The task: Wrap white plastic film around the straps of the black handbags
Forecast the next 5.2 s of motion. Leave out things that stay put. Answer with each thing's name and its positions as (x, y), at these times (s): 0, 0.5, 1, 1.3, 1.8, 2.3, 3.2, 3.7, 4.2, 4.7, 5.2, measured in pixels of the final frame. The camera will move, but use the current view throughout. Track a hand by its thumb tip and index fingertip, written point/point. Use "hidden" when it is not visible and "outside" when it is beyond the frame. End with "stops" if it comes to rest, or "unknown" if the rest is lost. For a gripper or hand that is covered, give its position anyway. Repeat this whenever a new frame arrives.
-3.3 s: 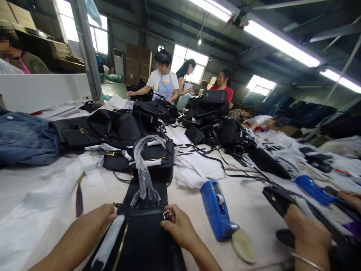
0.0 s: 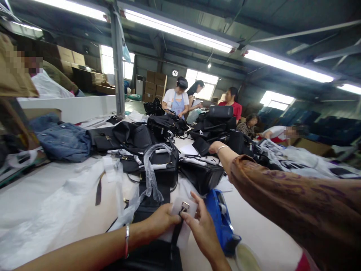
black handbag with plastic-wrapped straps: (148, 241) (143, 235) (145, 231) (147, 231) (145, 229) (146, 229) (146, 232) (149, 232) (152, 219) (149, 228) (150, 228)
small white wrapping sheet: (183, 212) (185, 221) (186, 222) (187, 222) (189, 221) (191, 213) (203, 224) (197, 224) (196, 224) (194, 223) (194, 221)
piece of clear tape: hidden hidden hidden hidden hidden hidden hidden hidden hidden (235, 237) (237, 250)
left hand: (184, 221)/(190, 218) (188, 224)/(193, 219) (190, 222)/(194, 226) (194, 222)/(196, 226) (194, 215)/(195, 229) (197, 220)/(196, 226) (193, 238)/(203, 238) (201, 227)/(195, 222) (200, 227)/(194, 224) (199, 225)/(192, 221) (198, 225)/(191, 219)
right hand: (186, 214)/(191, 193) (195, 206)/(194, 202) (196, 207)/(195, 204) (198, 207)/(197, 205) (198, 213)/(191, 212) (197, 212)/(198, 219) (210, 221)/(210, 228) (204, 222)/(203, 226) (233, 226)/(234, 235) (239, 234)/(237, 242) (237, 246)/(239, 256)

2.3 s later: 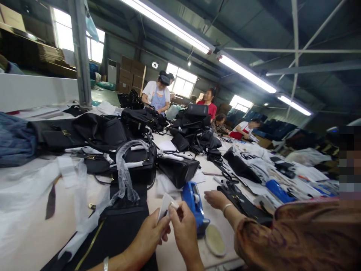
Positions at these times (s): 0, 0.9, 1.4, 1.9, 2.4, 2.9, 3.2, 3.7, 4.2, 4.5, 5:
black handbag with plastic-wrapped straps: (116, 235) (117, 238) (119, 237) (123, 222) (120, 233) (120, 233) (116, 235) (117, 232) (119, 231) (117, 238) (113, 237)
small white wrapping sheet: (166, 209) (177, 217) (173, 218) (171, 218) (170, 218) (169, 216) (169, 216) (171, 214) (167, 217) (167, 217) (160, 221)
piece of clear tape: hidden hidden hidden hidden (205, 222) (207, 233) (183, 218) (176, 216) hidden hidden hidden
left hand: (172, 214)/(172, 220) (168, 233)/(177, 230) (176, 220)/(170, 217) (175, 221)/(169, 219) (174, 219)/(167, 216) (173, 219)/(166, 215) (172, 220)/(165, 215) (173, 217)/(167, 217) (171, 215)/(168, 215) (173, 215)/(167, 216) (162, 214)/(168, 218)
right hand: (172, 207)/(173, 213) (184, 214)/(184, 220) (179, 215)/(178, 219) (205, 213)/(205, 221) (209, 219)/(207, 226) (207, 229)/(208, 237) (190, 222)/(185, 220) (178, 215)/(180, 200) (180, 208)/(176, 203) (172, 204)/(171, 205) (166, 222)/(169, 210)

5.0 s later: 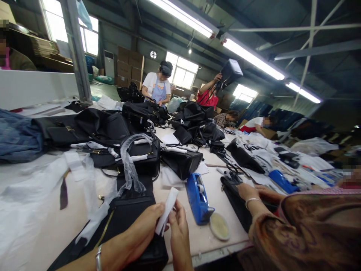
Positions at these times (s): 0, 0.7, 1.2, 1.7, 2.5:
piece of clear tape: hidden hidden hidden (212, 215) (168, 214)
left hand: (169, 203)/(175, 207) (173, 203)/(170, 212) (175, 204)/(171, 212) (175, 204)/(172, 213) (172, 211)/(171, 209)
right hand: (173, 211)/(175, 199) (184, 225)/(188, 203) (211, 202)/(211, 210) (213, 214)/(214, 221) (173, 213)/(169, 217)

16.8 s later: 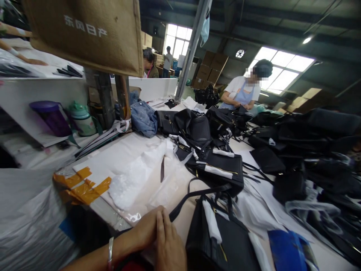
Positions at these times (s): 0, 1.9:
black handbag with gold zipper and bare straps: (220, 241) (236, 259)
right hand: (165, 240)/(159, 216) (162, 231)/(161, 222)

